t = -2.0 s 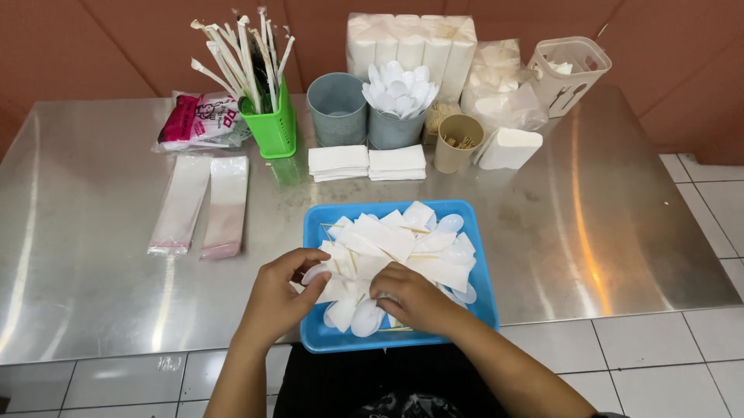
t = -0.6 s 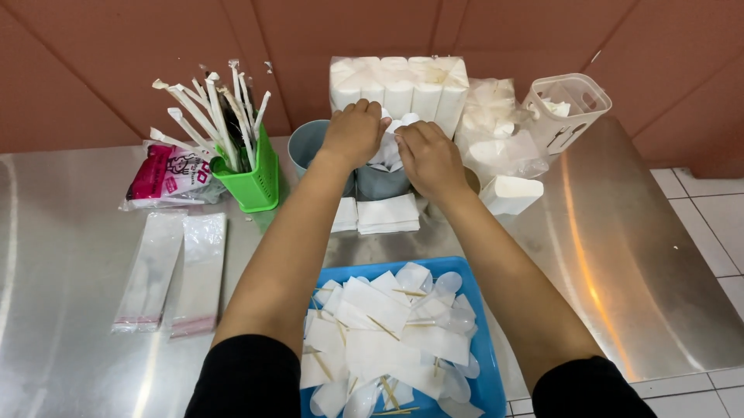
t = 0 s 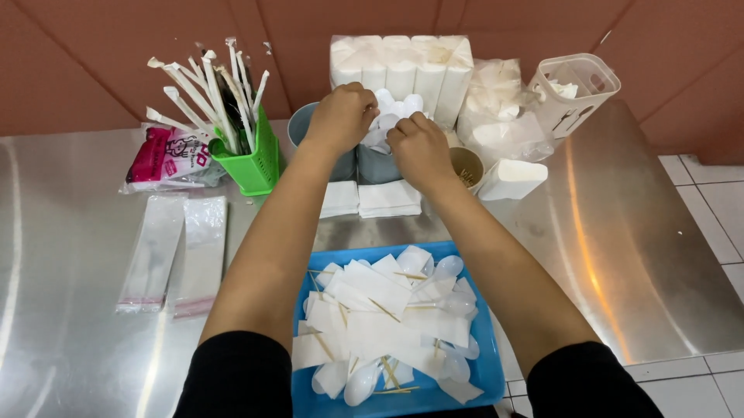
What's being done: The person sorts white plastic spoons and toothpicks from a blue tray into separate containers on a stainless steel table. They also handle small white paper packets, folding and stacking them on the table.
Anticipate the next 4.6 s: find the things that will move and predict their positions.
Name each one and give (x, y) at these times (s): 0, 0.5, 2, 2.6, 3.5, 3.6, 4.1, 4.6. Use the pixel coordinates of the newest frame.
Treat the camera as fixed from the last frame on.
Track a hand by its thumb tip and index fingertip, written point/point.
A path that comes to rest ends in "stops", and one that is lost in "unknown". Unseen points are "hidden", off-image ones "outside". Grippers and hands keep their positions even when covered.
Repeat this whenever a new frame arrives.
folded white paper napkin: hidden hidden (337, 364) (318, 368) (369, 359) (374, 355) (363, 346) (345, 329)
folded white paper napkin: (436, 325) (436, 325) (436, 325) (434, 326) (394, 328) (383, 333) (365, 332) (347, 318)
left hand: (371, 110)/(373, 108) (348, 263)/(357, 248) (346, 335)/(363, 313) (318, 339)/(334, 320) (351, 309)/(384, 308) (346, 310)/(390, 307) (333, 316)/(381, 285) (339, 300)/(371, 269)
right hand: (392, 138)/(394, 140) (413, 263)/(405, 250) (375, 390)/(373, 382) (443, 336)/(441, 327) (409, 326)/(404, 340) (394, 332)/(388, 347) (375, 331)/(384, 339) (368, 332)/(372, 315)

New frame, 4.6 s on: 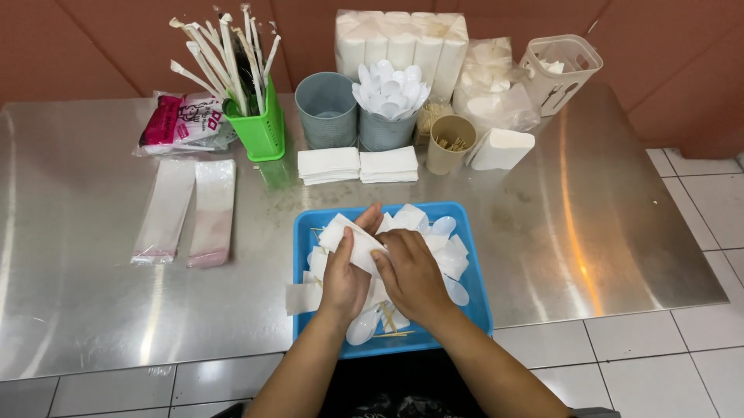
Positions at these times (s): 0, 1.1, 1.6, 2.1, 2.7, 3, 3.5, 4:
folded white paper napkin: (353, 244) (384, 156) (384, 158) stops
folded white paper napkin: (353, 244) (384, 156) (384, 158) stops
small stack of white paper napkins: hidden hidden hidden (346, 240) (326, 235) (287, 268) (326, 249) (370, 240)
folded white paper napkin: hidden hidden hidden hidden (380, 279) (366, 278) (386, 272) (376, 244)
left hand: (347, 226)/(374, 204) (367, 155)/(357, 139) (363, 157)/(359, 146) (353, 239)/(344, 232) (315, 239)/(323, 239) (279, 260)/(284, 251) (315, 248)/(324, 242) (353, 236)/(370, 244)
right hand: (373, 252)/(375, 242) (406, 148)/(406, 139) (405, 170)/(403, 160) (389, 230)/(390, 208) (354, 222)/(353, 208) (377, 281)/(366, 260) (391, 262)/(387, 259) (380, 232)/(385, 228)

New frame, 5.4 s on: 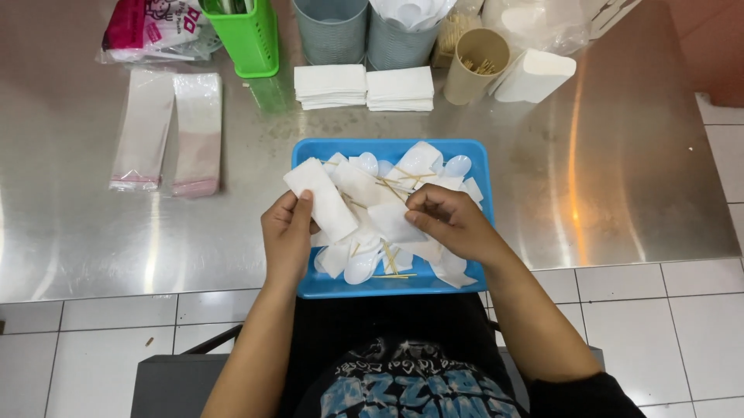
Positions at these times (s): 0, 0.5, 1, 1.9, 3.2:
small stack of white paper napkins: (321, 200) (362, 198) (358, 198) (337, 194) (381, 155)
folded white paper napkin: (396, 222) (370, 201) hidden hidden hidden
folded white paper napkin: hidden hidden hidden (426, 220) (384, 156)
left hand: (304, 194)/(317, 189) (341, 196)/(362, 203) (352, 194)/(360, 198) (331, 184)/(338, 177) (380, 152)/(386, 146)
right hand: (411, 214)/(406, 216) (376, 183)/(372, 182) (371, 182)/(372, 176) (433, 219)/(430, 216) (390, 174)/(419, 114)

